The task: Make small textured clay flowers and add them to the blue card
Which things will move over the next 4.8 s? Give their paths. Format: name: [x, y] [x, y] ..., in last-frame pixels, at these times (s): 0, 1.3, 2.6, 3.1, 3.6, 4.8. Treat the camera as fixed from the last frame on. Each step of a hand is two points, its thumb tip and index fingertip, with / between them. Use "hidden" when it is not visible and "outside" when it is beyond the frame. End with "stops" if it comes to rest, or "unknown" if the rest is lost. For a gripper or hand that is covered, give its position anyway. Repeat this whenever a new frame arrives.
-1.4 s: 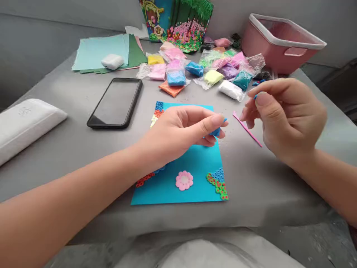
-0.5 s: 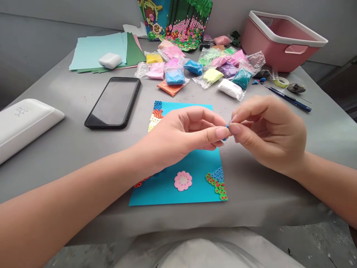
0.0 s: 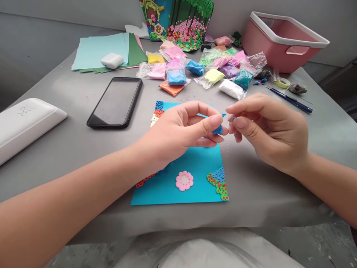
smooth blue clay lump: [218, 129] [219, 129] [224, 138] [213, 129] [204, 115] [224, 130]
left hand: [236, 130]/[220, 123] [238, 123]/[227, 128] [243, 134]/[234, 139] [228, 117]/[225, 111] [220, 100]/[213, 114] [237, 133]/[230, 115]
right hand: [233, 120]/[226, 119] [224, 126]/[229, 117] [242, 119]/[237, 123] [234, 123]/[232, 117] [235, 116]/[230, 114] [231, 128]/[220, 125]

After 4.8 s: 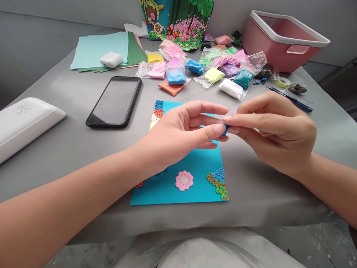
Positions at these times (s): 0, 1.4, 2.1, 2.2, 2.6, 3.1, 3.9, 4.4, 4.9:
smooth blue clay lump: [224, 130] [217, 128] [217, 131] [217, 127] [221, 131] [218, 129] [213, 126] [206, 122] [200, 120]
tiny blue clay piece: hidden hidden hidden hidden hidden hidden hidden [243, 117] [236, 120]
left hand: [237, 133]/[231, 115] [236, 118]/[219, 110] [228, 115]/[227, 118] [226, 115]/[227, 117] [229, 121]/[233, 119] [237, 138]/[233, 123] [228, 113]/[217, 118] [217, 108]/[212, 110] [210, 105]/[209, 110]
right hand: [231, 128]/[221, 125] [247, 112]/[230, 115] [222, 139]/[229, 132] [222, 142]/[229, 135] [220, 140]/[231, 130] [229, 132]/[229, 133] [237, 124]/[227, 122] [244, 120]/[231, 114] [241, 119]/[232, 122]

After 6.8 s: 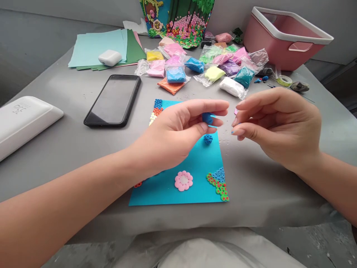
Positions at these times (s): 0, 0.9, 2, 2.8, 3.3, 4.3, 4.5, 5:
smooth blue clay lump: [207, 118] [224, 126] [223, 126] [195, 128] [198, 139] [204, 163] [204, 165] hidden
tiny blue clay piece: hidden hidden hidden hidden [254, 151] [256, 176] [255, 178] [256, 165]
left hand: [215, 129]/[233, 110] [226, 131]/[228, 122] [232, 130]/[226, 123] [215, 104]/[217, 118] [247, 171]/[243, 175] [256, 212]/[243, 200] [255, 213]/[242, 198] [259, 191]/[253, 202]
right hand: [225, 133]/[239, 112] [221, 136]/[234, 112] [221, 137]/[233, 114] [230, 143]/[241, 130] [248, 165]/[247, 172] [245, 187]/[247, 192] [253, 186]/[270, 207] [266, 188]/[257, 184]

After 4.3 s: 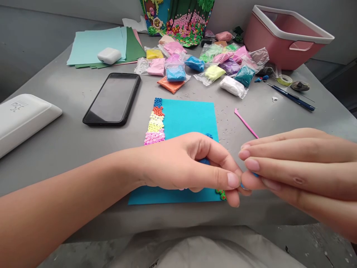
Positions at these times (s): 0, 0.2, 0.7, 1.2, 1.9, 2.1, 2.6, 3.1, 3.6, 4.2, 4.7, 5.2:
smooth blue clay lump: [204, 162] [204, 164] hidden hidden hidden hidden hidden [204, 144] hidden hidden hidden [187, 127]
textured blue clay flower ball: [209, 137] [209, 137] [209, 137] [209, 137] [209, 137] [209, 137] [209, 137] [209, 137] [209, 137] [209, 137] [210, 137] [219, 128]
tiny blue clay piece: [256, 175] [255, 177] [256, 164] [255, 168] [247, 167] [246, 166] [254, 172] [270, 149] hidden hidden hidden hidden
left hand: [256, 211]/[243, 199] [255, 212]/[242, 197] [259, 190]/[253, 201] [262, 202]/[255, 204] [251, 194]/[237, 200] [242, 182]/[235, 196] [234, 178]/[212, 188] [240, 154]/[241, 160] [204, 123]/[218, 120] [192, 118]/[205, 109] [211, 141]/[213, 135] [226, 136]/[222, 125]
right hand: [245, 186]/[247, 191] [253, 185]/[269, 206] [267, 187]/[258, 182] [245, 181]/[248, 183] [253, 182]/[271, 199] [253, 184]/[267, 204] [250, 177]/[253, 181] unknown

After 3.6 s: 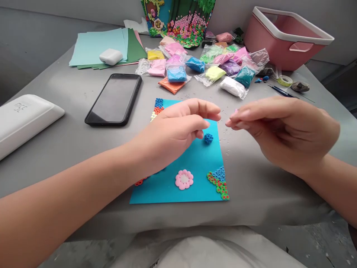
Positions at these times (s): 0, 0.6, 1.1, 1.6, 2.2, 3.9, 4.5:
textured blue clay flower ball: [208, 138] [208, 138] [210, 137] [219, 128] [236, 135] [221, 120] [225, 115]
pink sculpting tool: [248, 126] [248, 126] [248, 126] [248, 126] hidden [247, 119] [306, 104]
left hand: [205, 123]/[219, 120] [193, 118]/[206, 109] [211, 141]/[213, 135] [227, 136]/[223, 125] [236, 146]/[232, 134] [231, 117]/[222, 114] [240, 111]/[228, 109]
right hand: [242, 123]/[233, 123] [227, 127]/[233, 126] [232, 125]/[235, 131] [247, 118]/[251, 127] [237, 144]/[244, 128] [252, 117]/[245, 117] [274, 107]/[277, 106]

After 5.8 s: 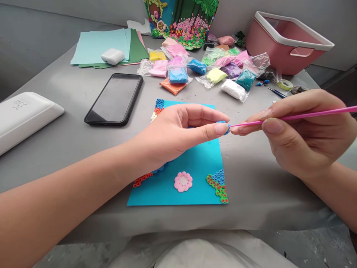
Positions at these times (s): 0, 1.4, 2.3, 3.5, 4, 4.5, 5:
smooth blue clay lump: hidden hidden hidden [186, 119] [187, 125] [189, 131] [194, 136]
textured blue clay flower ball: [224, 128] hidden hidden [209, 142] [212, 141] [215, 141] [234, 147]
pink sculpting tool: [296, 117] [247, 138] stops
left hand: [240, 129]/[230, 125] [239, 137]/[239, 95] [244, 136]/[237, 113] [204, 96]/[198, 118] [217, 131]/[208, 131] [221, 147]/[218, 137] [247, 165]/[231, 146]
right hand: [260, 120]/[262, 121] [223, 145]/[222, 131] [235, 137]/[235, 143] [239, 121]/[245, 117] [241, 118]/[248, 116] [251, 123]/[258, 122] [238, 158]/[233, 158]

